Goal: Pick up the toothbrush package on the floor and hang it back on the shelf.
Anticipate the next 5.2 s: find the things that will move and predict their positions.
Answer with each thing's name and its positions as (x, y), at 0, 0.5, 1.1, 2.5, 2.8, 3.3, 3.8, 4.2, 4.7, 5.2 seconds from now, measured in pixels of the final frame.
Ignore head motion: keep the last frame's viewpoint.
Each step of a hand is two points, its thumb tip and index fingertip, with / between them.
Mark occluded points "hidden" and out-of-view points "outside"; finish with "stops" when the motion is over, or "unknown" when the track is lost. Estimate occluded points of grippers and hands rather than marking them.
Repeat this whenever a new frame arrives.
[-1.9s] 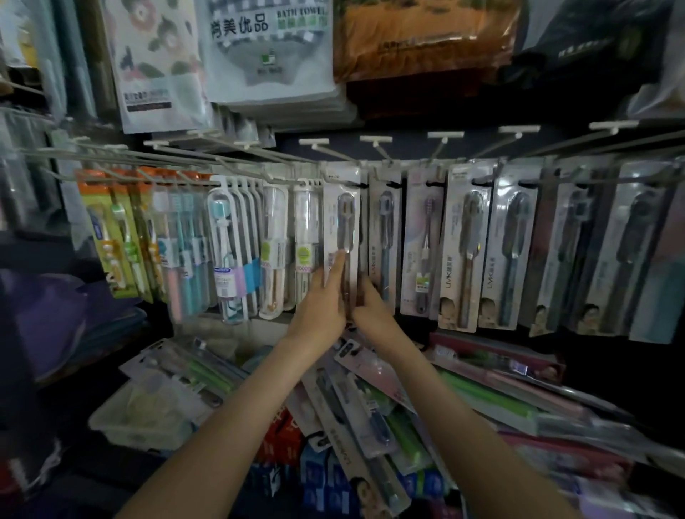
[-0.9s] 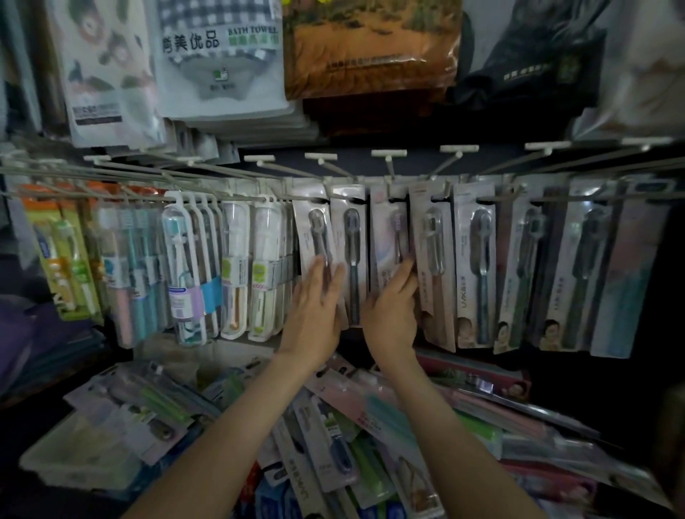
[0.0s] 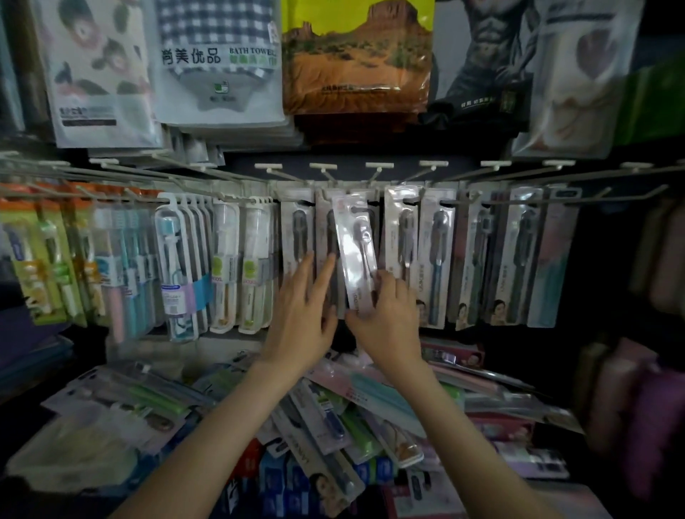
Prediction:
purple toothbrush in pale pink pack: (358, 262) (519, 284) (402, 350) (368, 370) (359, 376) (381, 374) stops
brown toothbrush in white pack: (402, 255) (402, 255) (402, 255) (402, 255) (402, 255) (402, 255) (409, 248) (412, 254) (419, 252) (409, 253)
left hand: (332, 307)/(330, 252) (436, 319)/(442, 266) (368, 351)/(362, 317) (356, 383)/(354, 343) (354, 383)/(351, 343) (348, 302)/(358, 267) (374, 289)/(390, 253) (336, 296)/(348, 271) (356, 300)/(370, 251) (355, 294)/(353, 237)
right hand: (348, 309)/(372, 274) (499, 326)/(537, 286) (428, 377)/(415, 330) (370, 382)/(359, 351) (362, 389)/(354, 356) (383, 292)/(374, 259) (407, 285)/(396, 253) (414, 290)/(398, 260) (416, 280)/(434, 240) (403, 288)/(421, 239)

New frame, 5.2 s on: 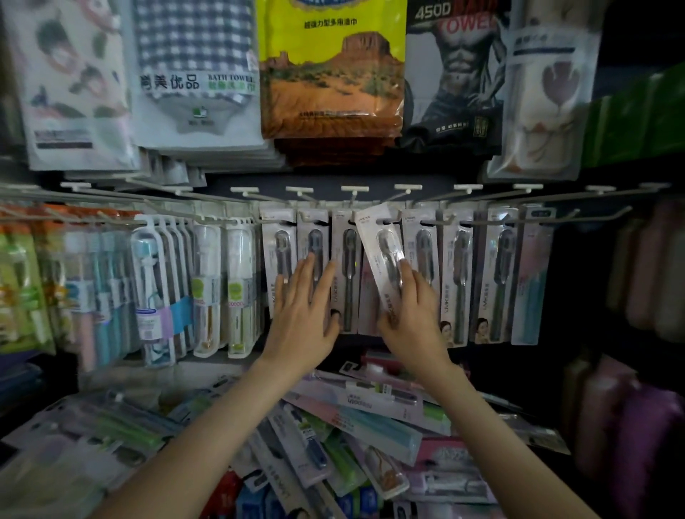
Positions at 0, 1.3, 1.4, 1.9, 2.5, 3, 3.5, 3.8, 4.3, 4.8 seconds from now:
brown toothbrush in white pack: (390, 273) (348, 274) stops
white-green toothbrush in pale pink pack: hidden (381, 263) (381, 263) (389, 272) (393, 284) (379, 298) (404, 302) (408, 321) (357, 392) (216, 394)
left hand: (337, 314)/(333, 258) (308, 322)/(304, 270) (319, 322)/(320, 271) (403, 294)/(374, 263) (381, 285)/(383, 281) (363, 293)/(368, 290) (393, 314)/(394, 310) (372, 309)/(337, 267) (312, 392)/(301, 350) (153, 418)/(122, 373)
right hand: (385, 308)/(401, 258) (342, 291)/(361, 253) (356, 297)/(367, 264) (450, 304)/(463, 271) (418, 298)/(436, 263) (392, 300)/(389, 256) (430, 302)/(407, 253) (445, 310)/(402, 278) (324, 376)/(311, 345) (215, 406)/(221, 372)

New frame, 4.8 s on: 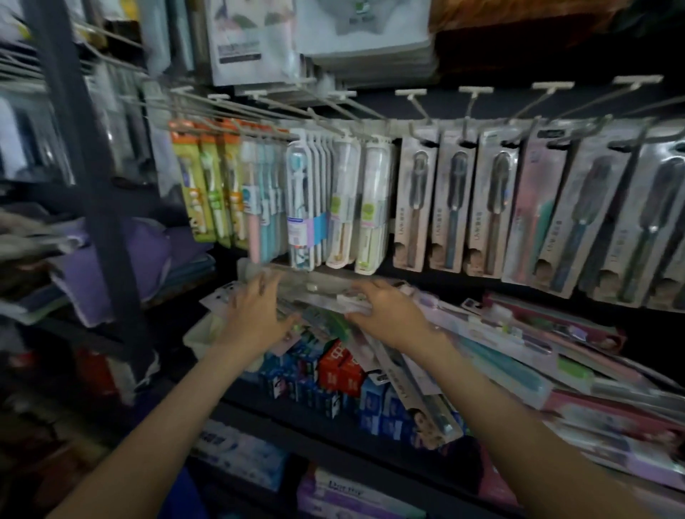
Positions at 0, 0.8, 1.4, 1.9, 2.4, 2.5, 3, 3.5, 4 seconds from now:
white-green toothbrush in pale pink pack: (348, 300) (336, 307) (329, 311) stops
blue toothbrush in white pack: (578, 214) (578, 214) (578, 214) (585, 208) (617, 211) (608, 212) (633, 242) (610, 267) (474, 309)
left hand: (299, 308)/(276, 268) (369, 319)/(363, 288) (492, 320)/(491, 287) (527, 229)/(545, 189) (541, 223)/(527, 175) (548, 222)/(533, 175) (552, 223)/(540, 164) (542, 243)/(543, 184) (417, 291)/(416, 262)
right hand: (347, 309)/(352, 283) (386, 307)/(388, 290) (558, 303)/(571, 273) (576, 239)/(621, 184) (609, 224)/(646, 174) (597, 230)/(636, 176) (619, 267)/(670, 211) (603, 289)/(638, 239) (460, 316)/(456, 272)

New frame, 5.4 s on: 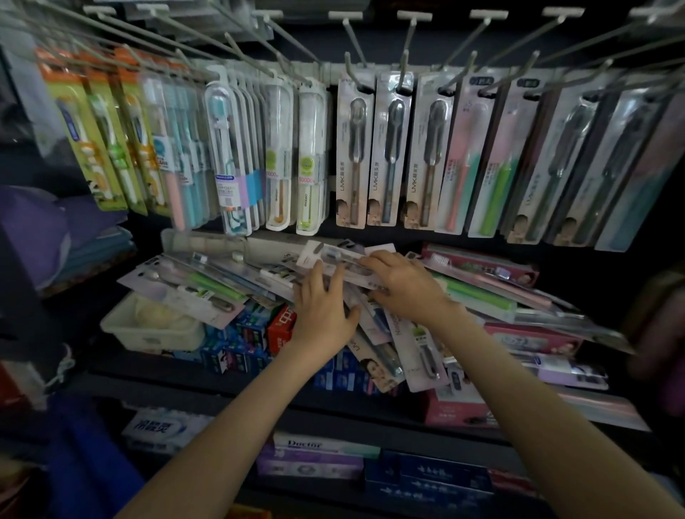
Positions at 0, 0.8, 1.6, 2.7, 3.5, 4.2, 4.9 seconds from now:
blue toothbrush in white pack: (362, 273) (418, 266) (419, 238) (505, 267) (504, 282) (372, 155) (351, 149)
left hand: (360, 300)/(341, 258) (439, 310)/(424, 272) (420, 269)/(406, 240) (498, 351)/(478, 296) (503, 328)/(488, 279) (362, 193)/(336, 152) (379, 193)/(368, 142)
right hand: (373, 288)/(359, 253) (428, 281)/(411, 252) (433, 264)/(431, 218) (512, 295)/(509, 256) (512, 312)/(524, 271) (387, 196)/(382, 134) (418, 177)/(433, 140)

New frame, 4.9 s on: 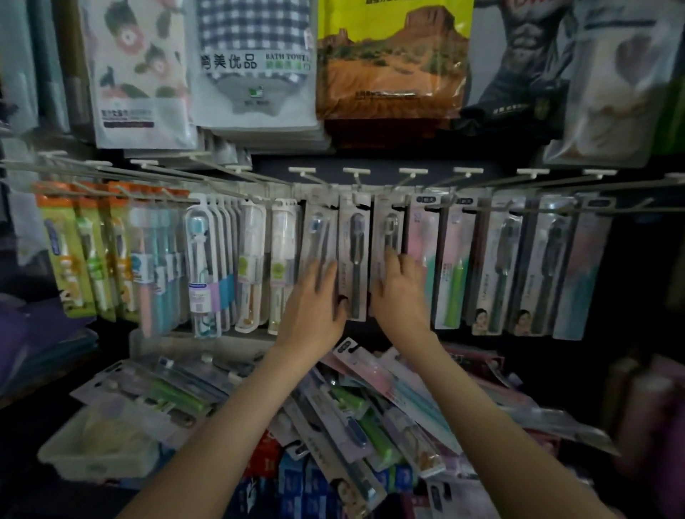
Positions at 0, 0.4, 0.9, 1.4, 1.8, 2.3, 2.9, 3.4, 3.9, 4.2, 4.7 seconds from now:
gray-green toothbrush in white pack: (499, 265) (503, 260) (503, 266) (473, 301) (454, 298) (487, 305) (339, 301) (282, 299) (299, 313) (339, 306) (417, 261)
dark green toothbrush in white pack: (544, 268) (544, 268) (544, 268) (547, 264) (541, 260) (570, 268) (422, 282) (371, 255) (351, 262) (356, 259) (356, 259)
left hand: (343, 297)/(332, 252) (422, 301)/(421, 262) (474, 285)/(466, 249) (471, 278)/(466, 272) (451, 275)/(447, 266) (480, 281)/(485, 272) (339, 275)/(340, 271) (284, 270)/(283, 272) (302, 285)/(297, 289) (335, 277)/(338, 272) (360, 261)/(341, 201)
right hand: (379, 280)/(390, 247) (486, 285)/(533, 258) (488, 283)/(521, 248) (532, 278)/(561, 262) (522, 272)/(562, 251) (560, 289)/(593, 259) (424, 310)/(429, 262) (363, 271)/(384, 231) (342, 259)/(374, 239) (338, 284)/(344, 263) (413, 246)/(416, 225)

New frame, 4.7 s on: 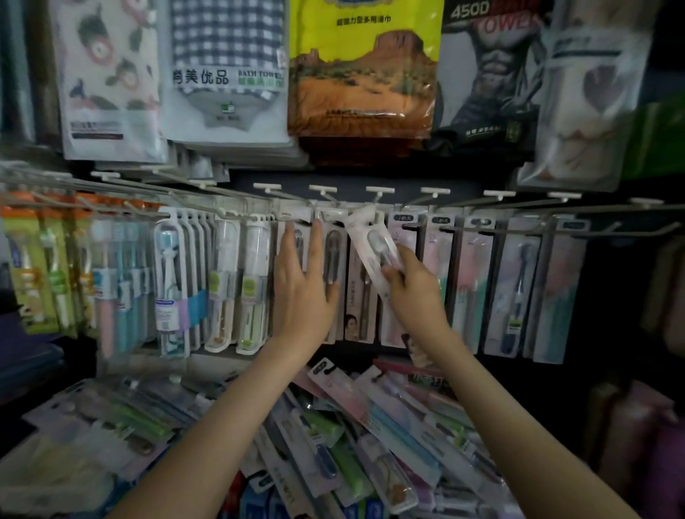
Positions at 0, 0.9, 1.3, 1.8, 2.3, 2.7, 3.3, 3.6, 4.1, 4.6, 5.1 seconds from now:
purple toothbrush in pale pink pack: (417, 417) (417, 417) (417, 417) (417, 417) (425, 413) (476, 394) (553, 313) (552, 296) (530, 291) stops
gray-green toothbrush in white pack: (392, 280) (371, 281) stops
pink and teal toothbrush pack: (560, 291) (560, 291) (560, 291) (560, 291) (560, 291) (560, 291) (560, 291) (560, 291) (560, 291) (566, 286) (581, 297)
left hand: (334, 279)/(312, 218) (405, 407)/(391, 363) (450, 485)/(432, 440) (446, 471)/(434, 420) (434, 437)/(415, 406) (470, 394)/(472, 372) (501, 308)/(479, 271) (474, 297)/(456, 251) (476, 313)/(465, 263) (478, 320)/(468, 267) (497, 333)/(487, 280)
right hand: (388, 264)/(391, 243) (432, 413)/(432, 384) (543, 486)/(530, 452) (465, 460)/(462, 410) (441, 450)/(435, 398) (478, 391)/(468, 354) (526, 293)/(543, 265) (528, 273)/(559, 250) (513, 276)/(545, 258) (551, 285)/(591, 264) (561, 296)/(594, 275)

